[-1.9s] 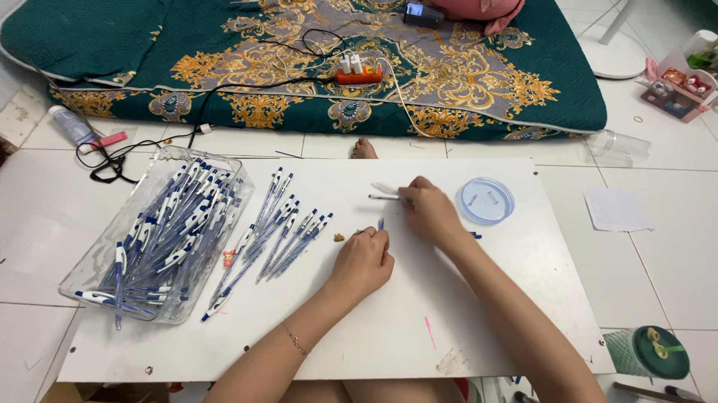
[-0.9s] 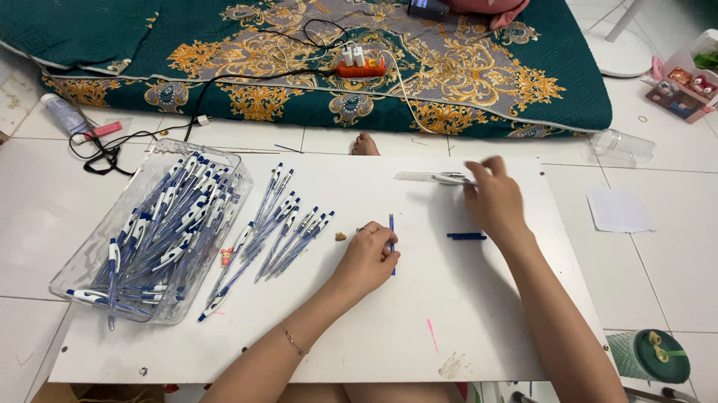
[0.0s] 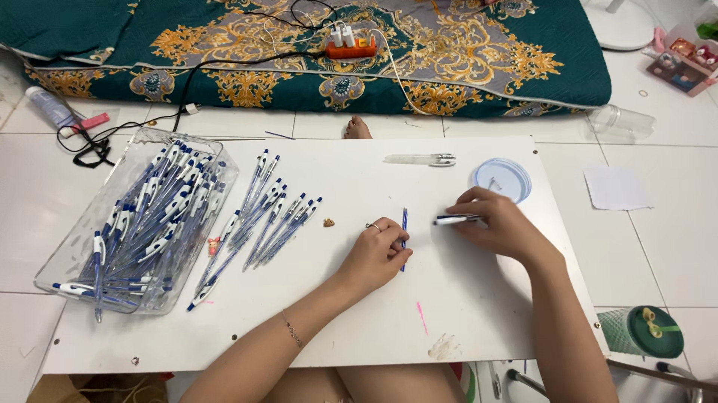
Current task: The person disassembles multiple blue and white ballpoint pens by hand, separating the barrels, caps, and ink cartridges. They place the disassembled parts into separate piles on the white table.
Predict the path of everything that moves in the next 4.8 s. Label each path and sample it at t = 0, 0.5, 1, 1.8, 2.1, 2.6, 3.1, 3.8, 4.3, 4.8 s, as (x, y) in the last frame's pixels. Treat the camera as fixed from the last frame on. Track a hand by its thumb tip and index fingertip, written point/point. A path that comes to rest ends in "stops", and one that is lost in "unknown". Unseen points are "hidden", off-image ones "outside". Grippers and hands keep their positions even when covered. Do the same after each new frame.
blue and white ballpoint pen: (462, 218) (459, 220) (469, 223) (544, 191) (540, 223) (467, 251) (460, 259) (487, 225) (471, 248) (456, 252)
blue ink refill: (404, 238) (407, 240) (411, 247) stops
blue and white ballpoint pen: (293, 229) (293, 229) (293, 229) (299, 223) (333, 210) (392, 210) (406, 223) (415, 231) (400, 231) (397, 234)
blue and white ballpoint pen: (285, 231) (285, 231) (285, 231) (274, 245) (321, 220) stops
left hand: (406, 252)/(405, 242) (411, 257)/(409, 243) (420, 266)/(415, 251) (305, 226)/(297, 216) (333, 219)/(330, 216) (399, 226)/(397, 213) (415, 239)/(411, 230) (412, 236)/(416, 230) (395, 229)/(398, 239) (393, 223)/(391, 246)
right hand: (462, 228)/(448, 213) (461, 227)/(453, 216) (466, 230)/(460, 217) (525, 172)/(505, 169) (544, 192)/(485, 195) (422, 232)/(432, 229) (414, 240)/(421, 238) (442, 207)/(440, 212) (439, 216)/(431, 218) (444, 214)/(435, 222)

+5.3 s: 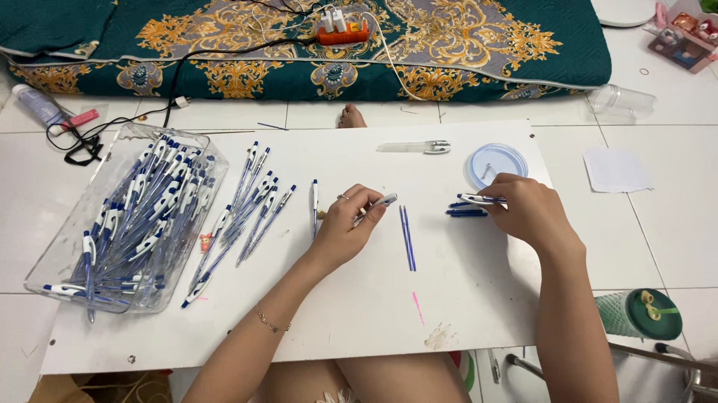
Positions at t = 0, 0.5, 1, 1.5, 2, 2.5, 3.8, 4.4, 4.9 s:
blue and white ballpoint pen: (485, 200) (490, 199) (498, 205) (551, 188) (523, 165) (453, 173) (421, 161) (421, 161) (468, 174)
blue and white ballpoint pen: (368, 212) (372, 211) (447, 196) (507, 191) (521, 186) (441, 165) (410, 153) (408, 152) (412, 157)
blue ink refill: hidden hidden (411, 218) (422, 208) (424, 207) (401, 193) (403, 237) (403, 256) (403, 256)
left hand: (384, 205)/(384, 209) (362, 197)/(362, 178) (396, 223)/(410, 219) (393, 223)/(409, 218) (390, 224)/(399, 221) (382, 211)/(394, 203) (405, 273)/(409, 268) (383, 246)/(388, 235) (323, 220)/(317, 206)
right hand: (494, 209)/(483, 197) (491, 200)/(478, 183) (454, 188)/(446, 181) (514, 160)/(500, 164) (506, 165)/(510, 175) (454, 174)/(446, 167) (430, 163)/(419, 153) (433, 164)/(420, 153) (446, 145)/(426, 145)

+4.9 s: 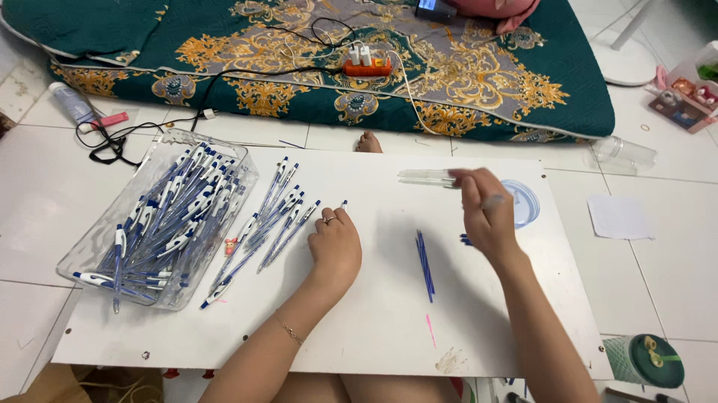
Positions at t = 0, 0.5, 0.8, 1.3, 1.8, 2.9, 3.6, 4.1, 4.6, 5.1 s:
blue and white ballpoint pen: (489, 204) (460, 245) (447, 259) (440, 268) (476, 225) (532, 212) (488, 218) (470, 218) (465, 227) (554, 205)
blue and white ballpoint pen: (335, 226) (384, 216) (396, 226) (395, 224) (405, 233) (402, 227) (396, 228) (400, 189) (453, 212) (522, 194)
short blue pen plunger: hidden hidden hidden hidden hidden (469, 220) (476, 232) stops
left hand: (341, 236)/(336, 222) (388, 215)/(394, 204) (405, 226)/(406, 214) (400, 231)/(399, 217) (405, 233)/(416, 229) (395, 235)/(413, 224) (381, 208)/(383, 205) (376, 210)/(384, 205) (413, 237)/(425, 235) (412, 245)/(428, 241)
right hand: (470, 176)/(450, 174) (423, 224)/(423, 218) (410, 237)/(412, 233) (401, 237)/(406, 241) (431, 214)/(431, 217) (479, 224)/(488, 217) (490, 231)/(482, 221) (482, 224)/(461, 211) (440, 213)/(432, 217) (535, 185)/(514, 188)

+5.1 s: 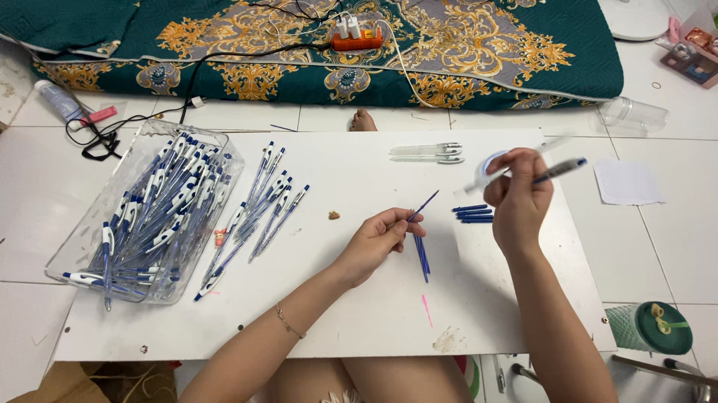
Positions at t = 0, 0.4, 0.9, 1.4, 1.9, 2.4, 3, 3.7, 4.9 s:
blue and white ballpoint pen: (550, 174) (493, 186) (473, 347) (517, 193) (426, 189) (426, 179) (429, 173) (453, 225) (465, 213)
blue and white ballpoint pen: (514, 165) (484, 167) (482, 325) (497, 195) (428, 178) (421, 174) (421, 164) (429, 166) (429, 166)
blue and white ballpoint pen: (283, 219) (283, 219) (283, 219) (283, 219) (283, 219) (274, 230) (302, 231) (376, 207) (394, 222)
blue ink refill: (421, 208) (413, 203) (402, 217) (410, 221) (408, 224) (411, 242) stops
left hand: (404, 223)/(420, 218) (390, 220)/(401, 218) (409, 247)/(400, 242) (408, 250)/(407, 250) (415, 258)/(413, 255) (306, 206)/(301, 197) (326, 216)/(317, 201) (385, 197)/(387, 181) (402, 216)/(413, 209)
right hand: (529, 154)/(508, 158) (480, 165)/(468, 169) (485, 350)/(491, 341) (520, 201)/(525, 189) (445, 188)/(435, 169) (447, 174)/(434, 170) (443, 166)/(434, 157) (411, 207)/(411, 205) (422, 200)/(426, 206)

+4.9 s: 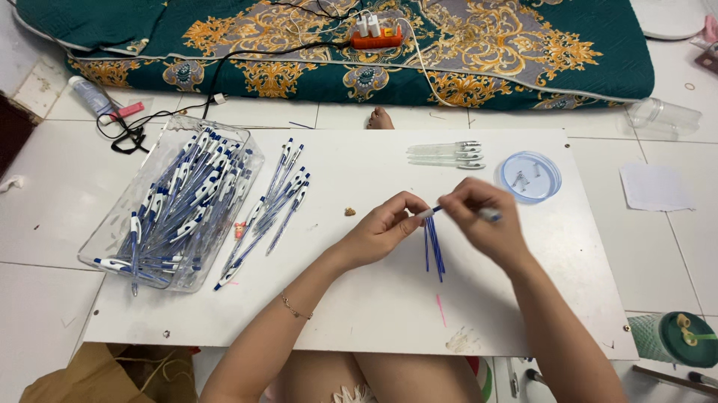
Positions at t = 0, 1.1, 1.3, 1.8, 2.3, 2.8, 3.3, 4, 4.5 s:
blue and white ballpoint pen: (485, 214) (503, 209) (507, 206) (476, 212) (558, 183) (539, 170) (476, 187) (452, 186) (449, 184)
blue and white ballpoint pen: (411, 221) (414, 175) (416, 175) (460, 189) (531, 164) (547, 155) (465, 181) (443, 170) (441, 169)
short blue pen plunger: (435, 209) (487, 213) (488, 212) (487, 211) (487, 210) (487, 210) (487, 210) hidden hidden
blue ink refill: hidden hidden hidden hidden (440, 209) (439, 213) (432, 233) (427, 229) (427, 229)
left hand: (419, 214)/(431, 208) (389, 199)/(401, 184) (395, 202)/(410, 188) (423, 223)/(436, 217) (421, 226)/(439, 221) (419, 232)/(427, 230) (438, 254)/(431, 240) (428, 260)/(438, 258) (424, 259)/(440, 252)
right hand: (440, 198)/(443, 205) (509, 217)/(493, 202) (511, 212)/(495, 196) (445, 190)/(437, 191) (529, 159)/(508, 164) (517, 156)/(515, 169) (485, 185)/(480, 167) (473, 178)/(460, 177) (469, 178)/(458, 175)

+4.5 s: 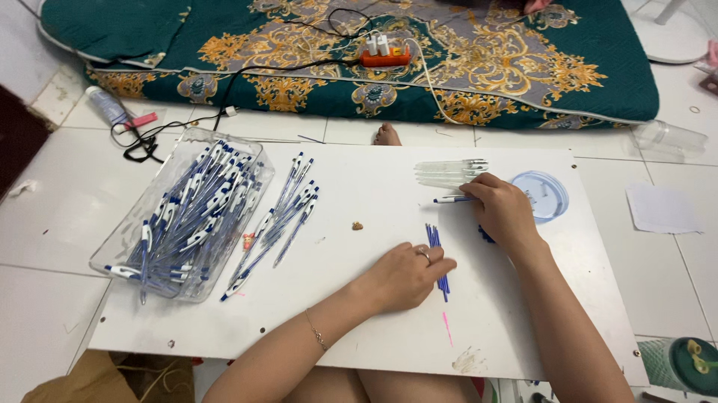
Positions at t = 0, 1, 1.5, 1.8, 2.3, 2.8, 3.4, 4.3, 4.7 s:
blue and white ballpoint pen: (457, 199) (498, 246) (470, 255) (453, 267) (477, 240) (458, 262) (442, 255) (507, 219) (504, 219)
blue and white ballpoint pen: (296, 231) (404, 212) (414, 220) (415, 216) (423, 232) (419, 236) (411, 233) (394, 200) (401, 215)
blue ink refill: (434, 244) (439, 263) stops
short blue pen plunger: hidden hidden hidden hidden hidden (433, 232) (428, 228) (498, 223) (497, 226)
left hand: (431, 275)/(447, 268) (403, 221)/(409, 195) (414, 227)/(420, 204) (414, 225)/(419, 203) (424, 231)/(438, 220) (423, 228)/(429, 228) (421, 229)/(416, 226) (387, 192)/(391, 170) (377, 188)/(380, 180)
right hand: (477, 194)/(465, 191) (473, 221)/(458, 220) (440, 234)/(428, 234) (424, 235)/(423, 234) (448, 218)/(447, 218) (444, 227)/(440, 233) (437, 226)/(433, 229) (528, 228)/(510, 210) (526, 228)/(510, 212)

